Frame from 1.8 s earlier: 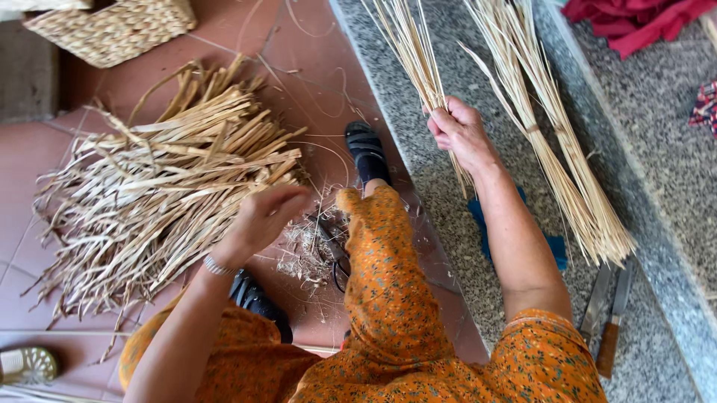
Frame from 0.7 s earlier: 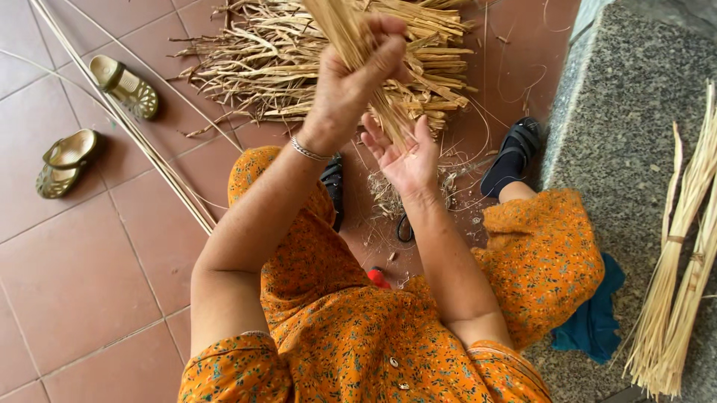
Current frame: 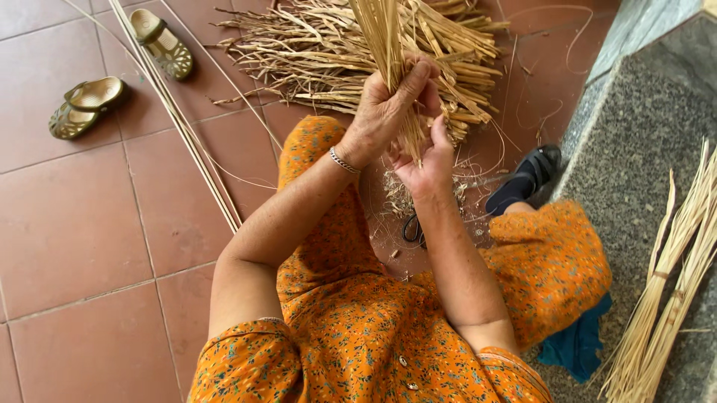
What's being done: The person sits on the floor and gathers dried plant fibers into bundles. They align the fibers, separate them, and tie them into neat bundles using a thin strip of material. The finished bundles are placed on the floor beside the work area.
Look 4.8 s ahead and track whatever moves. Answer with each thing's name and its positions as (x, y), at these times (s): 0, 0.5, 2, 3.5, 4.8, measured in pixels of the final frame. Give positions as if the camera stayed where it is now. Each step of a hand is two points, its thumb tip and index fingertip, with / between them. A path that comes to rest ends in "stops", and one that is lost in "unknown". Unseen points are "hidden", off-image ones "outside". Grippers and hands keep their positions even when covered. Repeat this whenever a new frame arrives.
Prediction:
untied bundle of thin pale fibers: (389, 50) (361, 37) (365, 97) (318, 86) (289, 91)
left hand: (427, 69)/(438, 69) (404, 93)/(419, 100) (394, 130)/(398, 130) (325, 150)/(332, 148) (310, 149)/(314, 151)
right hand: (442, 117)/(416, 102) (428, 132)/(392, 132) (390, 127)/(366, 139) (325, 133)/(323, 128) (353, 137)/(351, 117)

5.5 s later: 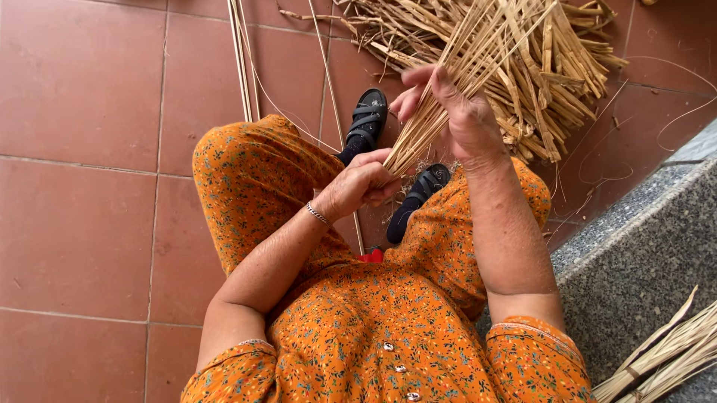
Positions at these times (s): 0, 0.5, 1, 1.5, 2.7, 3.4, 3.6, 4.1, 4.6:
untied bundle of thin pale fibers: (457, 78) (480, 81) (485, 80) (491, 87) (516, 81) (506, 74) (429, 86) (346, 60) (309, 71)
left hand: (390, 177)/(411, 170) (391, 153)/(395, 139) (396, 158)/(389, 150) (392, 156)/(393, 154) (357, 112)/(393, 117) (377, 102)/(417, 107) (383, 116)/(404, 102) (369, 76)/(388, 93) (359, 84)/(364, 84)
right hand: (444, 74)/(414, 79) (470, 53)/(444, 77) (474, 59)/(448, 84) (495, 61)/(464, 95) (471, 77)/(458, 93) (417, 105)/(416, 118) (396, 127)/(404, 147) (385, 137)/(381, 150) (404, 115)/(399, 131)

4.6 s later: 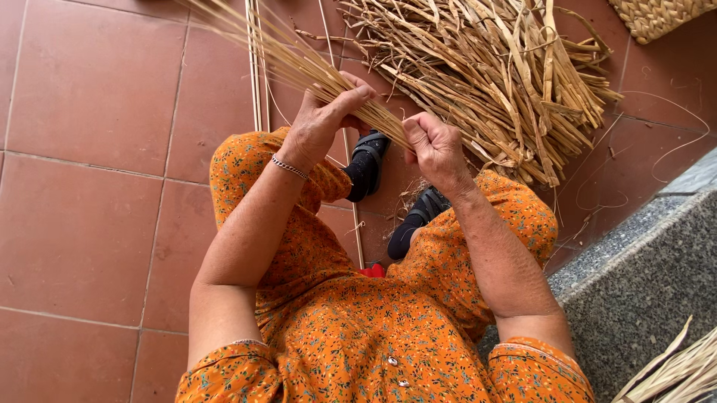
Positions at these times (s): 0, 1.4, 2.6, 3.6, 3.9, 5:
untied bundle of thin pale fibers: (314, 76) (313, 79) (307, 79) (308, 79) (316, 79) (333, 54)
left hand: (363, 89)/(367, 90) (341, 75)/(347, 85) (340, 77)/(344, 88) (348, 79)/(356, 83) (352, 78)/(358, 83) (382, 87)/(399, 82)
right hand: (406, 121)/(401, 137) (507, 101)/(510, 100) (494, 105)/(501, 111) (459, 114)/(469, 129) (485, 107)/(472, 93) (462, 91)/(402, 77)

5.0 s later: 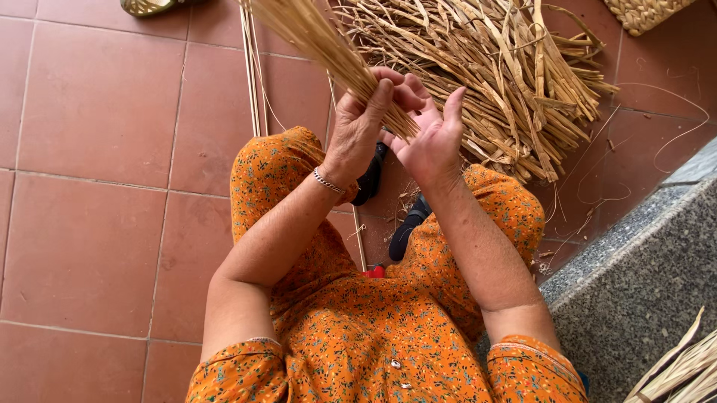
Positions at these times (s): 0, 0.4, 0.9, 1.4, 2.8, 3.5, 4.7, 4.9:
untied bundle of thin pale fibers: (336, 58) (395, 46) (430, 51) (443, 57) (508, 76) (490, 92) (504, 93) (504, 93)
left hand: (385, 89)/(403, 84) (403, 102)/(415, 96) (398, 114)/(401, 120) (406, 129)/(400, 128) (416, 134)/(413, 139) (413, 135)/(417, 149) (409, 154)/(415, 155) (409, 151)/(417, 148)
right hand: (466, 91)/(406, 79) (443, 83)/(414, 78) (444, 94)/(440, 96) (446, 97)/(448, 91) (456, 90)/(447, 96) (464, 91)/(453, 99) (487, 94)/(475, 97) (486, 92)/(474, 96)

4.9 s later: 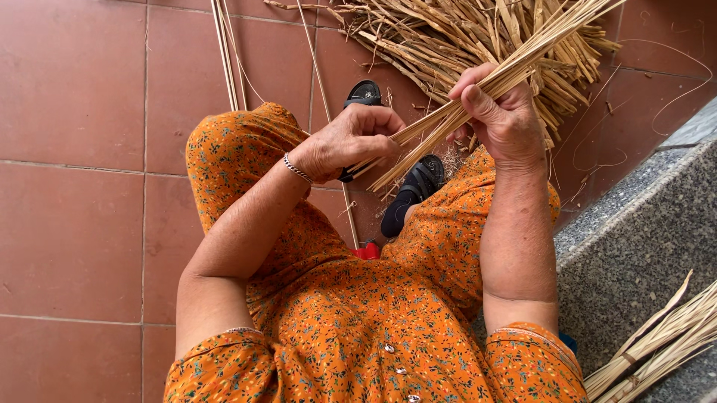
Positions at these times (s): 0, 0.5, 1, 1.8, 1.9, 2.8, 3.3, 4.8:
untied bundle of thin pale fibers: (487, 90) (483, 91) (477, 93) (493, 80) (493, 79) (493, 95) (493, 56) (460, 49)
left hand: (395, 150)/(403, 147) (397, 151)/(398, 154) (398, 153)/(407, 144) (389, 109)/(394, 129) (392, 108)/(394, 129) (346, 86)/(402, 91) (372, 104)/(408, 110) (400, 124)/(407, 122)
right hand: (469, 89)/(458, 93) (466, 87)/(452, 94) (461, 88)/(449, 95) (464, 77)/(458, 75) (460, 79)/(454, 79) (403, 111)/(414, 112) (402, 108)/(411, 109) (415, 89)/(415, 86)

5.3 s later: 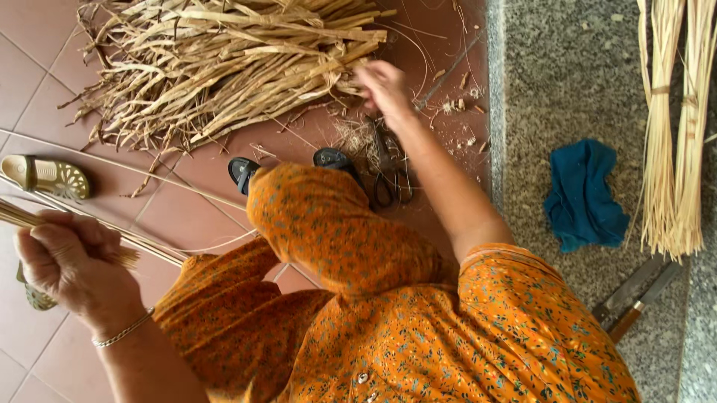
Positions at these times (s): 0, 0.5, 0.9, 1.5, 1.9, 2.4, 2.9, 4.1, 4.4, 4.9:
untied bundle of thin pale fibers: (34, 222) (121, 78) (51, 88) (176, 101) (159, 122) (132, 166) (70, 175) (32, 127) (119, 122) (115, 137)
single thin fiber strip: hidden (404, 50) outside (411, 8) (409, 3) outside outside outside outside outside
black metal scissors: (384, 168) (384, 168) (384, 168) (384, 168) (384, 168) (384, 168) (393, 183) (385, 184) (425, 218) (425, 218)
left hand: (51, 226)/(83, 230) (148, 176)/(166, 176) (107, 184)/(137, 180) (204, 198)/(209, 187) (197, 208)/(199, 201) (181, 194)/(188, 191) (147, 205)/(154, 199) (154, 210)/(163, 205) (204, 177)/(210, 165) (195, 157)/(205, 152)
right hand: (358, 66)/(358, 64) (422, 62)/(421, 64) (471, 40)/(467, 43) (290, 145)/(302, 145) (356, 96)/(361, 75) (397, 215)/(403, 210) (402, 211)/(402, 198) (391, 205)/(393, 184) (304, 172)/(290, 150) (369, 88)/(361, 81)

